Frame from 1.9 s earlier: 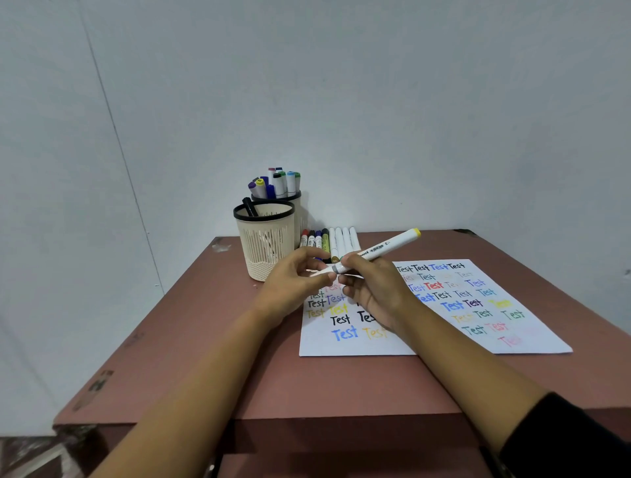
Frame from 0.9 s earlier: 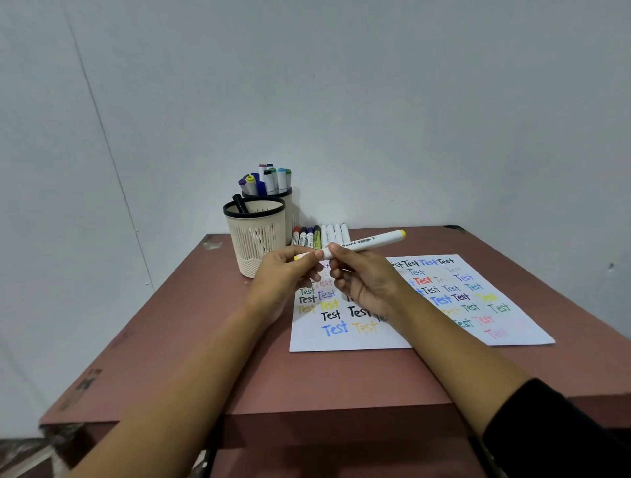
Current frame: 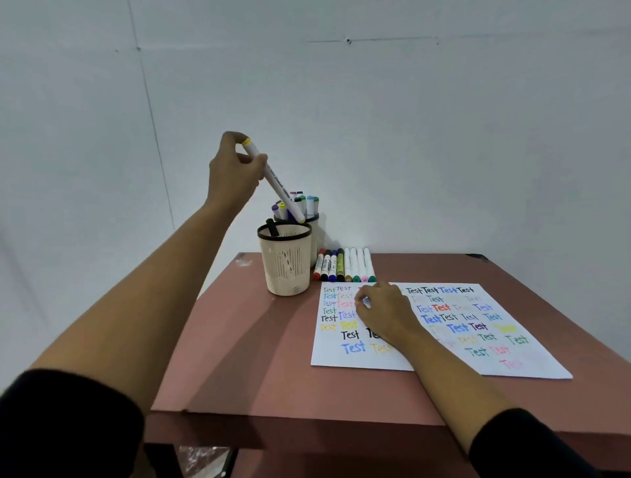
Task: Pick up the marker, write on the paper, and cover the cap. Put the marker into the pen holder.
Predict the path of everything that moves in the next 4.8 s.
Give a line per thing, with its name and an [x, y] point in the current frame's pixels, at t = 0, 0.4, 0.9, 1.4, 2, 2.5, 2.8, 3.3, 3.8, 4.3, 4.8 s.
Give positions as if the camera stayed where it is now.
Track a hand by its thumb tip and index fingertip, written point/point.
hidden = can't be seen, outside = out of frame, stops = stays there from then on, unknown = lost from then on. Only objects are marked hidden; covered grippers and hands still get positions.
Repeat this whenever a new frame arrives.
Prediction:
white marker with yellow ends: [274, 180] [278, 220] stops
white marker with dark green ends: [369, 264] [369, 264] [369, 264] [369, 264] [370, 259] [392, 245] [377, 266] [357, 273] [374, 297] [377, 287] [374, 277]
left hand: [263, 155]/[250, 143] [283, 207]/[274, 197] [300, 210]/[303, 208] [318, 289]/[328, 289] [322, 289]/[331, 287] [324, 285]/[331, 279] [347, 288]/[338, 268] [347, 284]/[341, 274] [327, 273]/[337, 255] [346, 295]/[340, 286] [350, 290]/[346, 283]
right hand: [358, 297]/[355, 296] [357, 296]/[355, 293] [358, 296]/[355, 294] [370, 274]/[367, 277] [373, 268]/[371, 267] [410, 237]/[406, 235] [413, 241]/[411, 259] [368, 263]/[364, 276] [366, 271]/[362, 284] [378, 276]/[366, 286] [365, 270]/[364, 281]

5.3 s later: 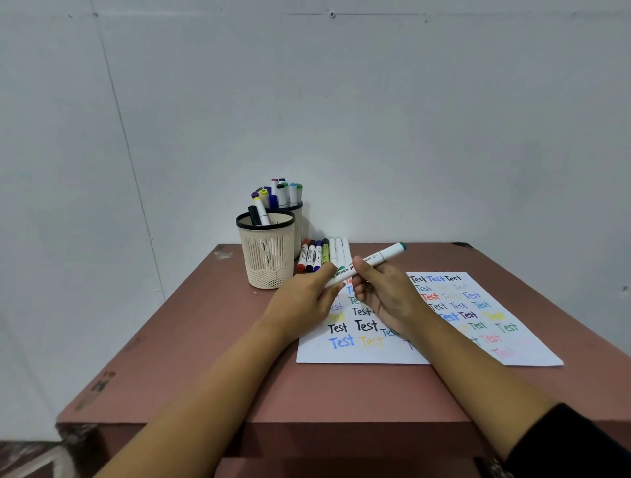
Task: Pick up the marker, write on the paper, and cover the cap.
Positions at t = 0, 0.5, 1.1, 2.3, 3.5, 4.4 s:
white marker with dark green ends: [361, 266] [395, 255] [362, 256] [349, 286] [354, 282] [356, 279]
left hand: [341, 280]/[331, 276] [316, 273]/[313, 271] [308, 272]/[308, 277] stops
right hand: [353, 258]/[351, 267] [387, 244]/[374, 249] [328, 274]/[337, 270] [315, 306]/[327, 304] [321, 301]/[335, 301] [323, 297]/[342, 301]

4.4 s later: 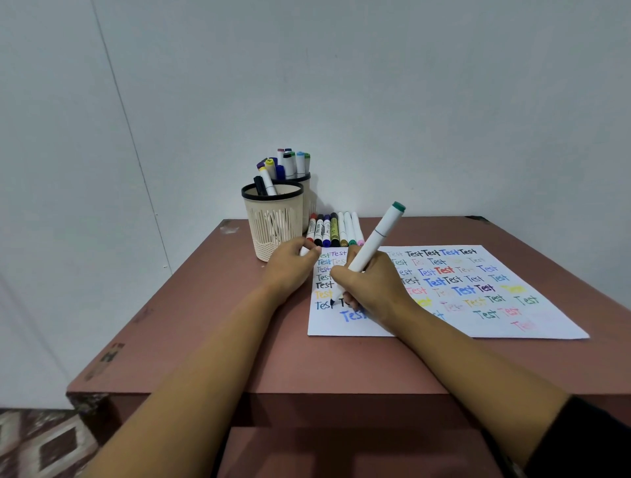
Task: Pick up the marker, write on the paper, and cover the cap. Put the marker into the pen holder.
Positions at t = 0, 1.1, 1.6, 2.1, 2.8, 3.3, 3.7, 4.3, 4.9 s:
white marker with dark green ends: [369, 251] [409, 239] [393, 239] [378, 243] [376, 244] [339, 235] [302, 183] [282, 139] [257, 151]
left hand: [319, 245]/[319, 251] [335, 251]/[328, 240] [345, 249]/[345, 247] [342, 243]/[345, 246] [346, 244]/[352, 252] [315, 211]/[320, 215] [291, 146]/[276, 128] [265, 102]/[252, 90] [247, 118]/[239, 103]
right hand: [334, 270]/[354, 274] [377, 235]/[376, 240] [361, 238]/[361, 243] [352, 233]/[348, 247] [352, 236]/[349, 250] [412, 227]/[393, 230] [363, 264]/[360, 263] stops

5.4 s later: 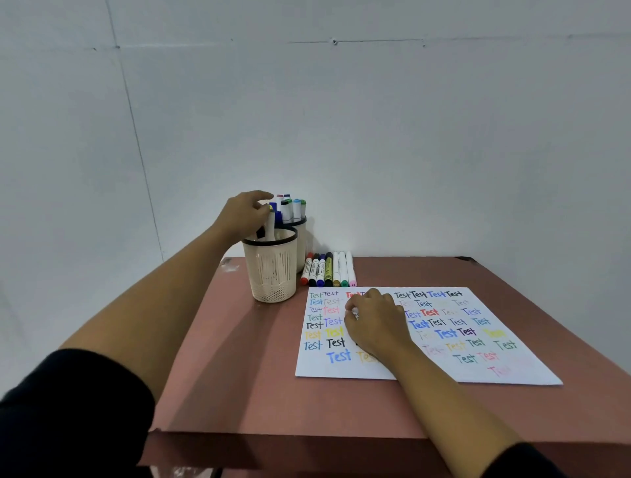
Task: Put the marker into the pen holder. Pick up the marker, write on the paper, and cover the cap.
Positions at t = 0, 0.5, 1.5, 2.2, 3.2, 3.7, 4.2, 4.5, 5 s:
white marker with pink ends: [351, 268] [351, 268] [347, 265] [351, 265] [359, 256] [350, 282] [350, 281] [352, 293] [349, 284]
left hand: [265, 203]/[273, 193] [316, 259]/[324, 255] [307, 287]/[317, 288] [307, 287]/[317, 290] [310, 282]/[313, 270] [323, 293]/[320, 276] [329, 294]/[324, 284] [309, 275]/[315, 272] [327, 296]/[316, 304]
right hand: [349, 305]/[348, 301] [348, 305]/[346, 302] [348, 283]/[348, 272] [360, 277]/[353, 276] [403, 235]/[395, 250] [391, 255]/[379, 274] [342, 276]/[339, 289] [347, 276]/[346, 288] [349, 282]/[340, 297]

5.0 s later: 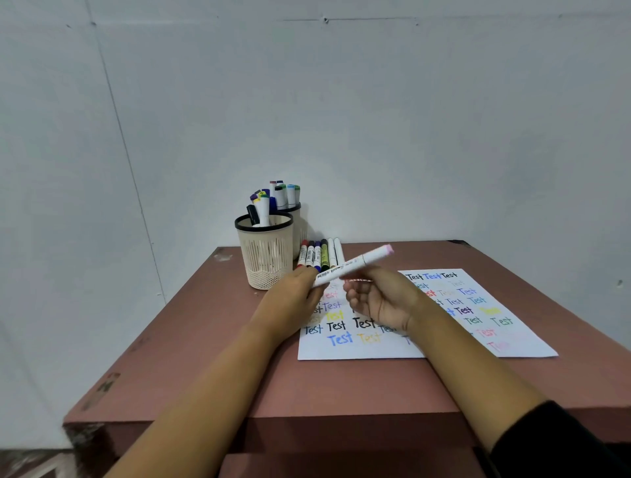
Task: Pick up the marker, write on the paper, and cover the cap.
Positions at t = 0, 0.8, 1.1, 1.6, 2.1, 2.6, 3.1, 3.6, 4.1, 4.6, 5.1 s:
white marker with pink ends: [349, 266] [353, 264] [388, 254] [357, 262] [346, 288] [349, 288] [350, 286] [347, 289] [353, 285] [348, 287] [347, 285]
left hand: [325, 280]/[315, 288] [335, 281]/[327, 270] [308, 269]/[309, 269] [305, 290]/[317, 285] stops
right hand: [348, 266]/[340, 281] [341, 257]/[342, 268] [377, 241]/[373, 249] [319, 276]/[335, 279] [313, 304]/[325, 312] [317, 307]/[330, 309] [313, 303]/[325, 307] [315, 311]/[327, 314] [322, 307]/[336, 312] [319, 309]/[333, 314] [324, 304]/[340, 310]

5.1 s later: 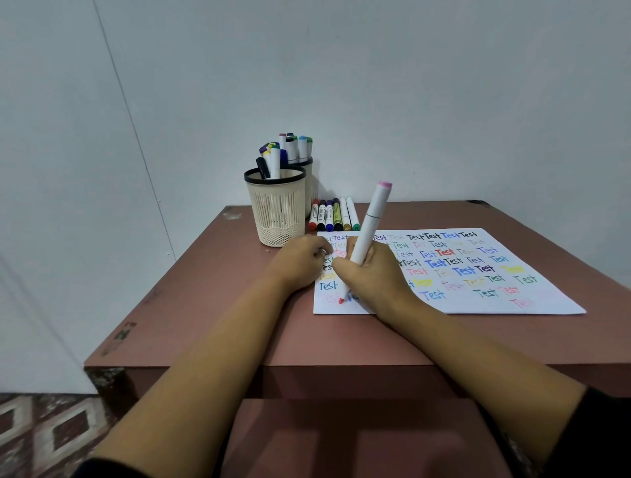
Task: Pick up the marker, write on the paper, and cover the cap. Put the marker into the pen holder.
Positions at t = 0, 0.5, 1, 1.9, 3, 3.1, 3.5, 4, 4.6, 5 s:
white marker with pink ends: [365, 239] [369, 237] [403, 227] [405, 214] [391, 220] [389, 218] [339, 197] [278, 108] [272, 162] hidden
left hand: [317, 250]/[331, 246] [317, 248]/[331, 245] [321, 218]/[316, 223] [339, 240]/[337, 229] [360, 235]/[362, 226] [360, 233]/[360, 229] [315, 191]/[315, 190] [264, 67]/[259, 66] [272, 152]/[262, 142] [278, 146]/[272, 133]
right hand: [340, 259]/[357, 265] [343, 252]/[359, 262] [372, 205]/[365, 242] [367, 208]/[365, 221] [356, 218]/[373, 232] [355, 214]/[372, 231] [425, 195]/[398, 204] [361, 244]/[355, 248] stops

